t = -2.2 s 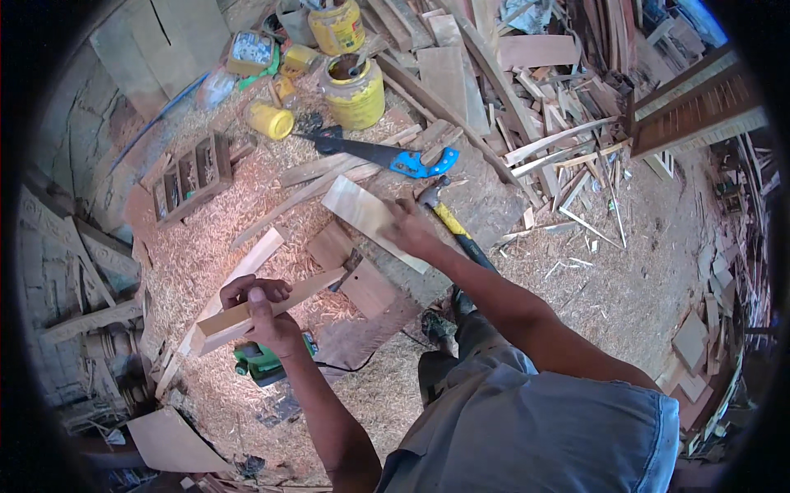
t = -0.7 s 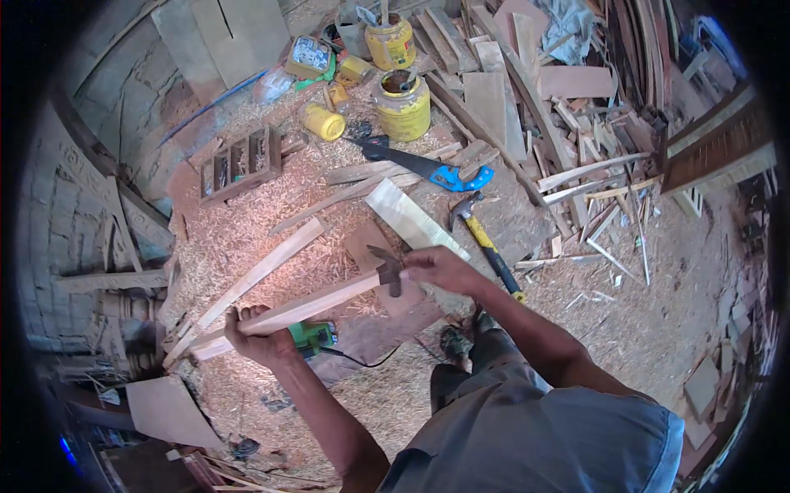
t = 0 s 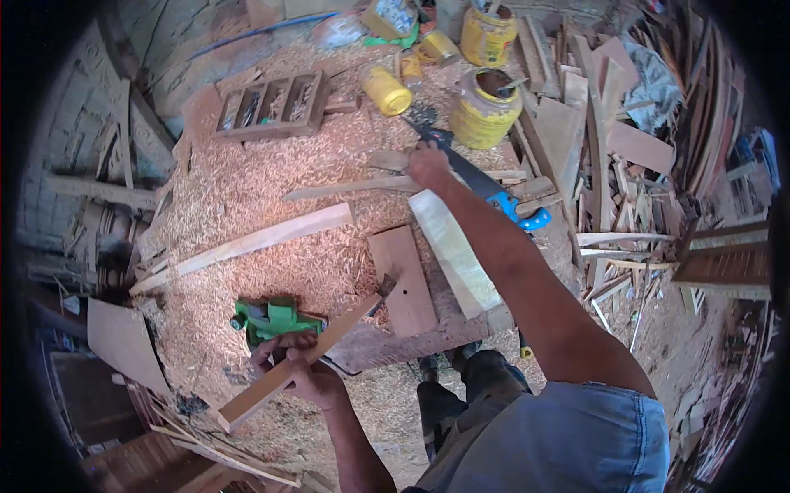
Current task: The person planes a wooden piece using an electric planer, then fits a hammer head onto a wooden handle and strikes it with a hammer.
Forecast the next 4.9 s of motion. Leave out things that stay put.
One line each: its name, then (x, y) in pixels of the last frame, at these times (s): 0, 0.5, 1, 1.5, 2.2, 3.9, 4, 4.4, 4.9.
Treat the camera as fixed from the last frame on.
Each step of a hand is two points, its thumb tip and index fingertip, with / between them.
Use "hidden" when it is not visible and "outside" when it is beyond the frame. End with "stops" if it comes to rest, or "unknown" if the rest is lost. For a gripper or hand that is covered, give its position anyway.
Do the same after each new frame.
wooden handle with hammer head: (309, 355) (309, 356) (266, 309) (360, 256) (442, 245) (448, 233) (460, 226) (473, 229) (465, 239)
yellow and black claw hammer: (525, 345) (525, 345) (525, 345) (525, 345) (541, 314) hidden hidden hidden hidden
pale wide wooden block: (454, 253) (454, 253) (454, 253) (454, 242) (474, 283) stops
narrow wooden batten: (410, 165) (398, 87) (423, 302) (423, 320) stops
left hand: (292, 346)/(270, 341) (301, 340)/(276, 333) (277, 283)/(254, 258) (405, 238)/(381, 214) (481, 210)/(463, 199) (490, 209)/(477, 205) (502, 206)/(486, 204) (511, 226)/(494, 214) (519, 223)/(503, 211)
right hand: (412, 167)/(415, 157) (402, 78)/(411, 70) (422, 270)/(428, 250) (442, 287)/(484, 253) (509, 294)/(523, 278) unknown

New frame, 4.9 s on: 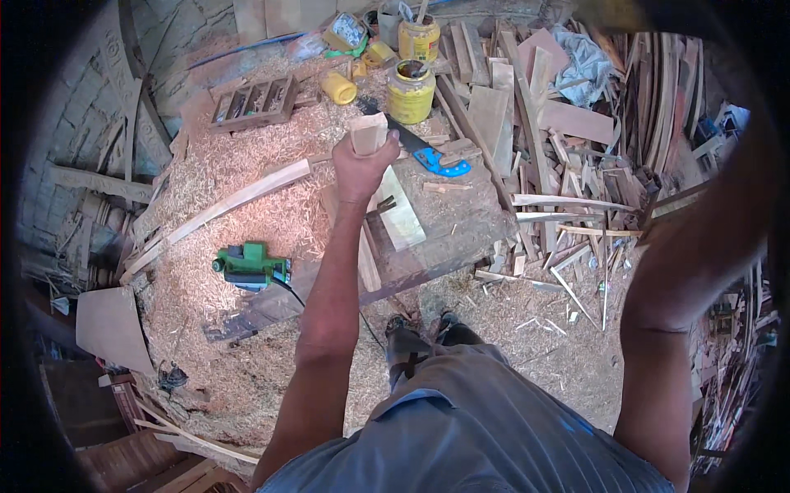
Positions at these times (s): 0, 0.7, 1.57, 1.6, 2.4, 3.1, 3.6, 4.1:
yellow and black claw hammer: (617, 12) (549, 131) (426, 155) (437, 161) hidden (586, 175) (411, 122) hidden
left hand: (402, 134)/(394, 132) (384, 135)/(377, 139) (396, 144)/(385, 141) (400, 144)/(388, 140) (392, 147)/(380, 143) (378, 138)/(369, 143) (388, 144)/(378, 145) (390, 149)/(381, 148)
right hand: (650, 46)/(651, 38) (512, 140)/(518, 144) (477, 139)/(486, 108) (462, 158)/(472, 132) (727, 74)/(724, 71) (554, 186)/(556, 201) (411, 128)/(439, 115) (618, 17)/outside

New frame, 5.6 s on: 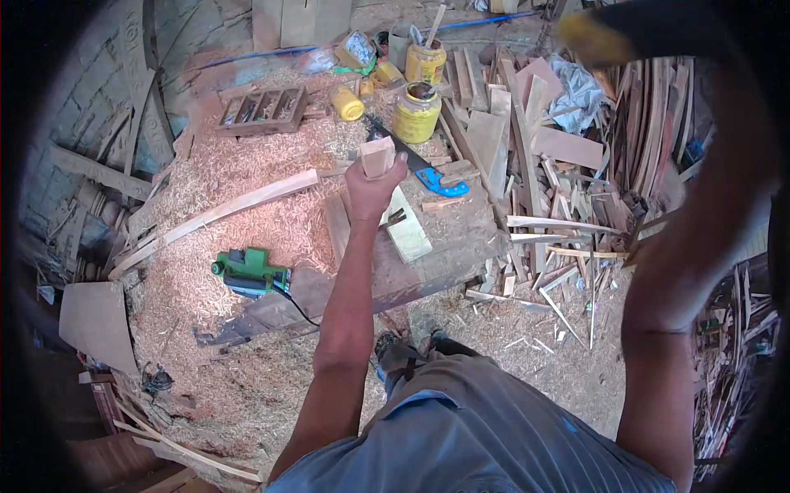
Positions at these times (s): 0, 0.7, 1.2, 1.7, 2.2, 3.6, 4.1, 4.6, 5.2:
wooden handle with hammer head: (380, 170) (333, 169) (338, 183) (321, 201) (316, 220) (383, 228) (363, 225) (331, 140) (381, 160)
yellow and black claw hammer: (685, 27) (534, 384) (480, 411) (465, 416) (463, 422) (530, 363) (516, 344) (499, 368) (490, 406)
left hand: (419, 154)/(410, 155) (377, 210)/(361, 201) (349, 192)/(363, 198) (322, 203)/(330, 215) (306, 205)/(311, 219) (346, 256)/(378, 273) (352, 265)/(367, 273) (368, 190)/(364, 193) (406, 177)/(400, 171)
right hand: (653, 52)/(655, 37) (527, 377)/(528, 383) (474, 411)/(476, 416) (456, 414)/(457, 419) (455, 418)/(455, 424) (522, 369)/(523, 376) (510, 345)/(511, 351) (494, 370)/(495, 375) (483, 407)/(483, 414)

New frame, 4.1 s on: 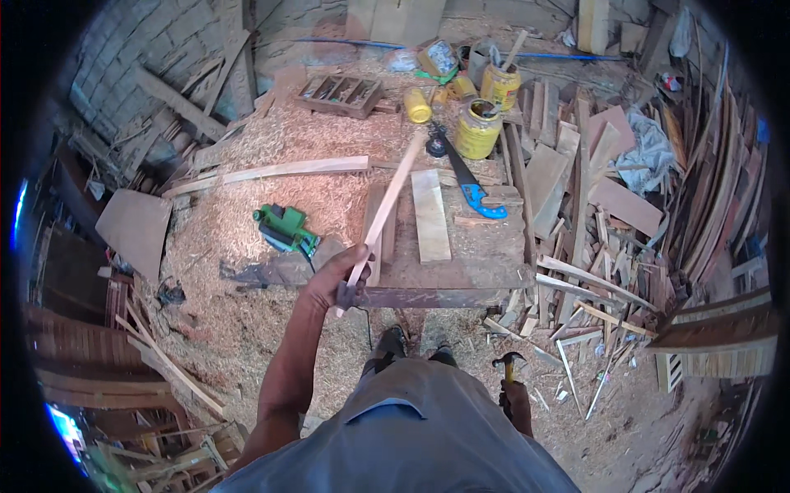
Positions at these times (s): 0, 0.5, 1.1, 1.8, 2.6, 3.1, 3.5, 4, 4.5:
wooden handle with hammer head: (384, 214) (376, 133) (421, 163) (447, 168) (454, 184) (468, 183) (468, 187) stops
yellow and black claw hammer: (509, 382) (482, 398) (459, 431) (500, 402) (571, 190) (522, 208) (729, 211) (519, 182) (701, 268)
left hand: (363, 246)/(375, 259) (397, 184)/(395, 187) (440, 184)/(437, 178) (472, 144)/(462, 146) (484, 180)/(474, 177) (494, 183)/(490, 176) (493, 183)/(488, 173) (494, 183)/(490, 175) (494, 190)/(489, 179)
right hand: (502, 381)/(501, 387) (477, 398)/(476, 404) (451, 430)/(449, 437) (493, 399)/(492, 407) (547, 202)/(571, 195) (513, 223)/(534, 220) (667, 181)/(672, 146) (509, 202)/(536, 202) (649, 219)/(671, 208)

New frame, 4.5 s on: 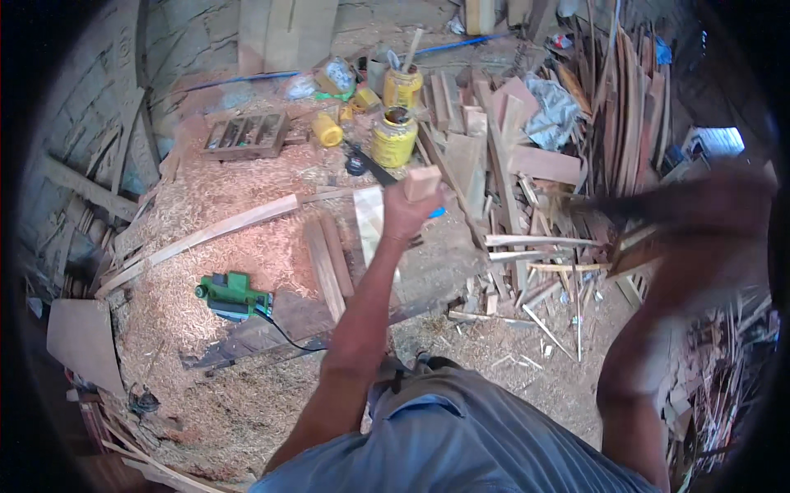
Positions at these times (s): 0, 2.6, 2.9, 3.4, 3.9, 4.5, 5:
wooden handle with hammer head: (418, 197) (419, 202) (376, 185) (301, 215) (269, 237) (285, 220) (338, 191)
yellow and black claw hammer: (667, 205) (492, 251) (602, 295) (486, 308) (435, 248) stops
left hand: (442, 191)/(433, 181) (449, 197)/(440, 188) (403, 187)/(396, 185) (292, 196)/(310, 197) (237, 225)/(259, 222) (267, 218)/(292, 217) (266, 208)/(273, 217)
right hand: (620, 182)/(631, 166) (505, 253)/(513, 255) (581, 295)/(577, 302) (478, 315)/(484, 317) (357, 244)/(363, 226) (316, 234)/(319, 211) (380, 185)/(382, 185)

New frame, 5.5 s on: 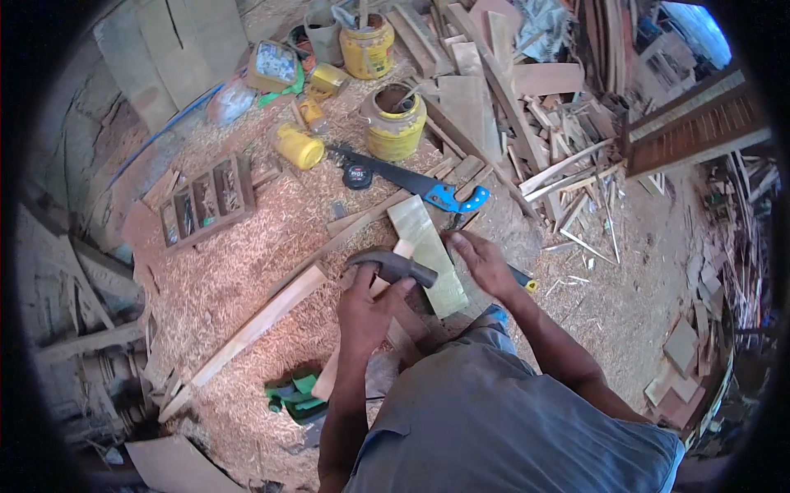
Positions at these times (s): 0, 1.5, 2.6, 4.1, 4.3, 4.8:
wooden handle with hammer head: (365, 313) (418, 340) (451, 226) (447, 229) (445, 236) hidden
blue-handled hand saw: (413, 182) (417, 187) (585, 172) (529, 163) (549, 171) (551, 177)
left hand: (409, 284)/(388, 264) (439, 289)/(420, 277) (481, 195)/(469, 176) (482, 199)/(454, 174) (482, 202)/(454, 178) unknown
right hand: (458, 245)/(456, 237) (455, 216)/(451, 201) (590, 209)/(582, 194) (541, 193)/(534, 188) (560, 201)/(553, 197) (558, 211)/(552, 206)

